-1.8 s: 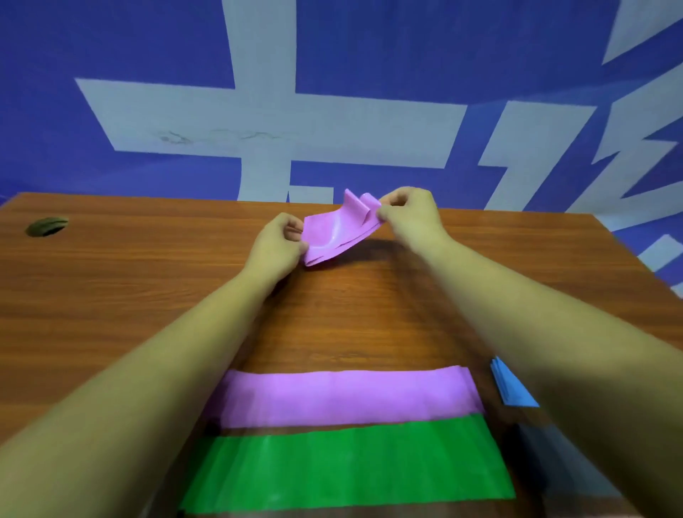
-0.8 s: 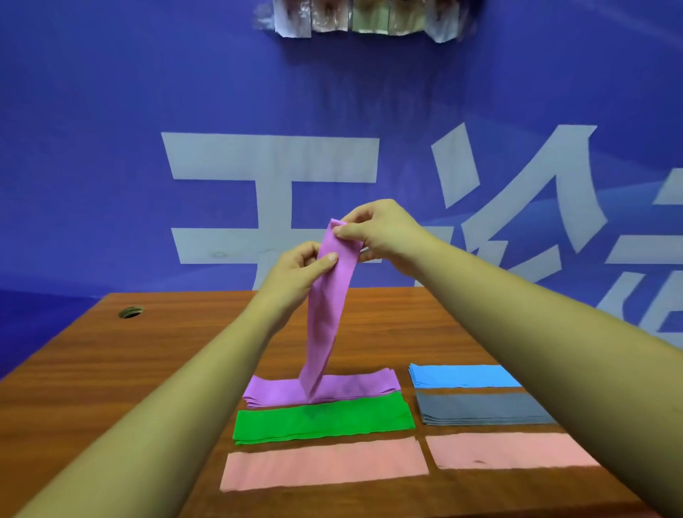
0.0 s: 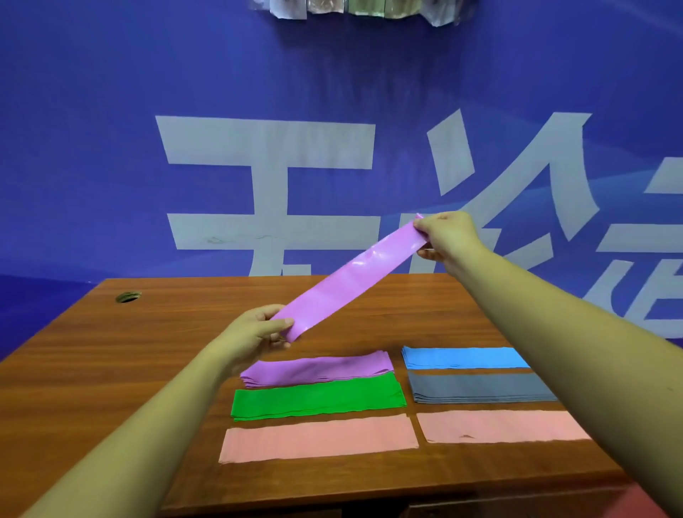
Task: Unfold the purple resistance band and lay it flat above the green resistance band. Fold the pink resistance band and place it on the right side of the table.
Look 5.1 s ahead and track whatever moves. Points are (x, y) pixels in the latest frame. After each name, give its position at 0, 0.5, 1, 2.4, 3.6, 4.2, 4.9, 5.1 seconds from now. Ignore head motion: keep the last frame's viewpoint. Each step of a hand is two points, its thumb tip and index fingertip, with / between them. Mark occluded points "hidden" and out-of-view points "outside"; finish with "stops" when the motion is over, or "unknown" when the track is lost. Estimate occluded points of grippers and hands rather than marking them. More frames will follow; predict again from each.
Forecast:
purple resistance band: (352, 279) (337, 307) (326, 357) (312, 370) stops
pink resistance band: (319, 438) (319, 438) (319, 438) (319, 438) (359, 426) (497, 423) stops
pink resistance band: (499, 426) (499, 426) (499, 426) (499, 426) (499, 426) (499, 426) (526, 437) (522, 437)
green resistance band: (319, 397) (319, 397) (319, 397) (312, 398) (333, 405) stops
left hand: (297, 324)/(301, 319) (264, 308)/(268, 299) (247, 356)/(254, 345) (231, 397)/(222, 396) (277, 427)/(277, 418) (418, 422)/(412, 423) (434, 431)/(420, 428) (432, 433)/(417, 431)
right hand: (415, 221)/(418, 229) (406, 276)/(409, 280) (393, 345)/(401, 348) (388, 393)/(388, 383) (438, 403)/(442, 388) (576, 415)/(583, 414) (586, 419)/(581, 416) (588, 421)/(588, 409)

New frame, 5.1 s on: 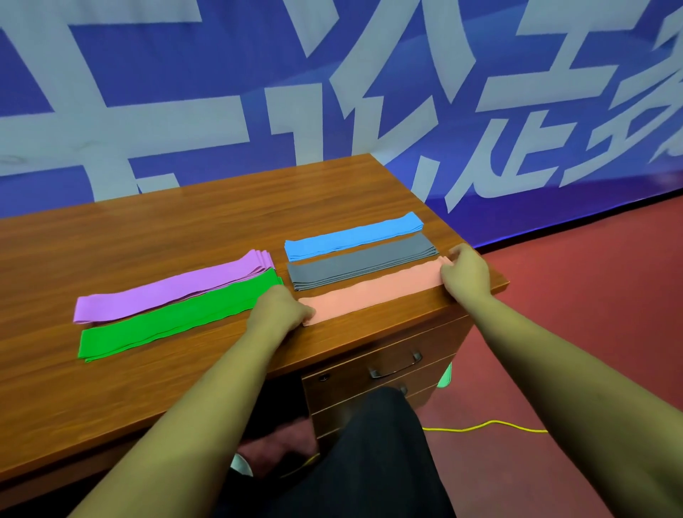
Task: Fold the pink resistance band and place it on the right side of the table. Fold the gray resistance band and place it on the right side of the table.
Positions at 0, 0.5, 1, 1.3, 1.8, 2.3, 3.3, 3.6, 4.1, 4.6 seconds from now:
pink resistance band: (374, 290) (364, 292) (352, 304) (356, 287) (386, 267) (396, 272) (391, 282) (384, 272) stops
pink resistance band: (374, 294) (363, 296) (350, 309) (355, 290) (386, 270) (398, 277) (391, 285) (384, 274) stops
gray resistance band: (363, 262) (363, 262) (363, 262) (363, 262) (363, 262) (363, 262) (363, 262) (363, 262) (342, 257) (337, 253)
left hand: (310, 314)/(297, 316) (300, 305)/(296, 307) (322, 278)/(317, 286) (345, 272)/(353, 267) (391, 297)/(367, 257) (380, 296)/(369, 267) (374, 301)/(368, 286) (339, 287)/(336, 280) (302, 268)/(276, 270) (310, 255)/(301, 254)
right hand: (449, 267)/(451, 257) (361, 303)/(355, 290) (357, 264)/(346, 279) (358, 259)/(355, 268) (398, 251)/(397, 250) (420, 259)/(423, 260) (423, 273)/(425, 263) (403, 256)/(405, 247) (345, 275)/(335, 269) (341, 257)/(336, 264)

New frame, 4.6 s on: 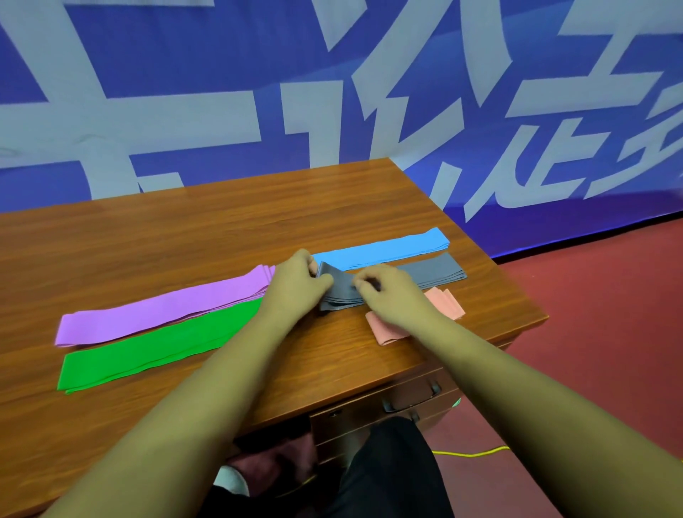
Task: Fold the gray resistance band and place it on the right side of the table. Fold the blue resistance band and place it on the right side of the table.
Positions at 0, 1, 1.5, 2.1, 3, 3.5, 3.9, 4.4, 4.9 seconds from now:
gray resistance band: (361, 284) (398, 252) (404, 248) (393, 274) (383, 279) stops
blue resistance band: (379, 251) (379, 251) (379, 251) (379, 251) (379, 251) (352, 249) (347, 236) (370, 228) (380, 236)
left hand: (325, 278)/(315, 276) (392, 275)/(385, 247) (396, 286)/(385, 258) (374, 295)/(369, 262) (300, 256)/(296, 250) (304, 263)/(293, 264) (342, 223)/(334, 224) (372, 253)/(359, 221) (366, 254)/(362, 229)
right hand: (360, 281)/(353, 288) (399, 252)/(399, 230) (402, 233)/(403, 213) (412, 268)/(420, 254) (383, 250)/(374, 243) (357, 250)/(353, 258) (348, 217)/(342, 232) (367, 226)/(366, 224) (392, 220)/(396, 222)

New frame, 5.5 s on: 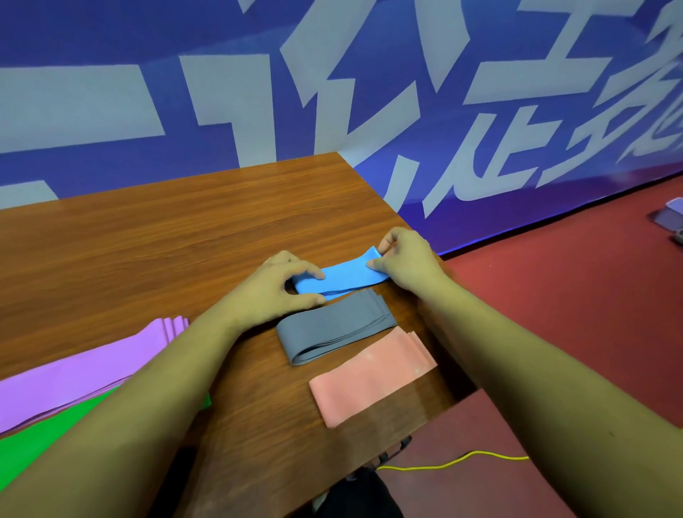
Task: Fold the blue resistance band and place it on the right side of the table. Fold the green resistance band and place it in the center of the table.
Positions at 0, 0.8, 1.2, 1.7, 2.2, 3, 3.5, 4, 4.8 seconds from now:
green resistance band: (48, 438) (48, 438) (48, 438) (17, 463) outside outside (29, 483) (49, 477) outside
left hand: (323, 300)/(326, 278) (147, 358)/(153, 353) outside outside outside (13, 492)/(1, 433) outside/(0, 455) outside/(7, 492) outside
right hand: (369, 261)/(384, 252) (245, 322)/(250, 308) outside outside outside outside (103, 425)/(111, 409) (144, 416)/(148, 405) (124, 432)/(123, 401)

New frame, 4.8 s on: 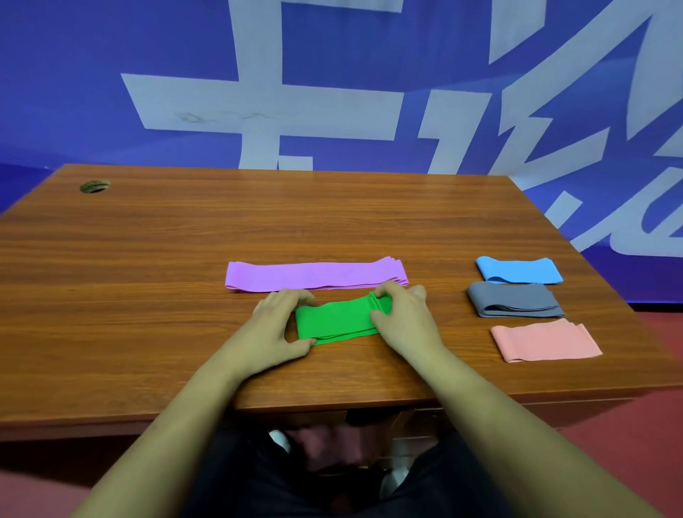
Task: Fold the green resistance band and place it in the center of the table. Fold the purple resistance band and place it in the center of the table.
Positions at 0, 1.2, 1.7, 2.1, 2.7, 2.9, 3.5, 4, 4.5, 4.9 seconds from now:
purple resistance band: (316, 274) (316, 274) (306, 268) (312, 249) (321, 251) (314, 248) (312, 252) (314, 249) (336, 244) (347, 254)
stack of purple resistance bands: (316, 278) (316, 278) (306, 271) (312, 259) (323, 261) (319, 261) (315, 260) (319, 259) (338, 256) (349, 263)
left hand: (313, 342)/(315, 303) (235, 278)/(213, 277) (245, 275)/(237, 277) (307, 269)/(293, 245) (318, 274)/(308, 239) (318, 266)/(306, 229) (330, 277)/(309, 223) (323, 265)/(318, 231) (335, 280)/(326, 240) (331, 278)/(332, 243)
right hand: (377, 311)/(376, 294) (300, 280)/(301, 273) (299, 278)/(298, 285) (300, 240)/(301, 247) (337, 251)/(339, 239) (331, 253)/(324, 245) (323, 252)/(322, 254) (314, 242)/(324, 252) (345, 233)/(354, 235) (374, 244)/(382, 244)

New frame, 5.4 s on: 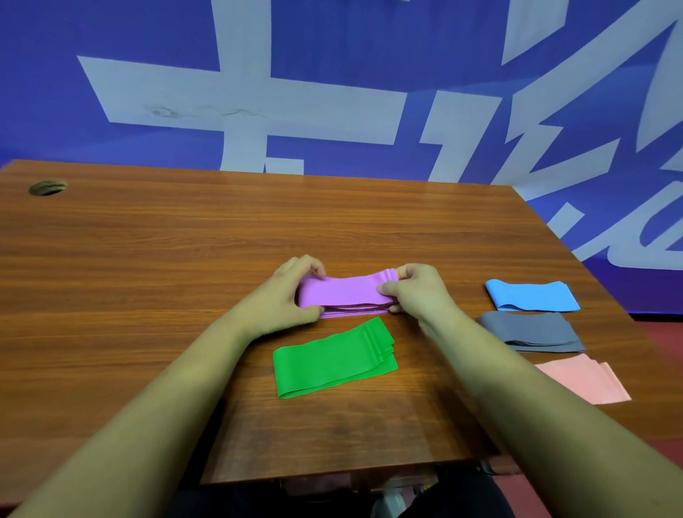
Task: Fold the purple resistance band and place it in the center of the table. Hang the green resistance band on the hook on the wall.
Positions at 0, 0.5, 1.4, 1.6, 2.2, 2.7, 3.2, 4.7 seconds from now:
green resistance band: (334, 358) (334, 358) (334, 358) (318, 354) (306, 361) (331, 257) outside hidden
left hand: (318, 311)/(324, 281) (313, 303)/(318, 293) (277, 341)/(286, 336) (287, 351)/(288, 347) (280, 374)/(282, 356) (312, 276)/(308, 265) outside unknown
right hand: (378, 286)/(384, 284) (374, 291)/(372, 287) (325, 332)/(320, 321) (317, 358)/(308, 341) (308, 376)/(297, 356) (330, 276)/(332, 261) outside unknown

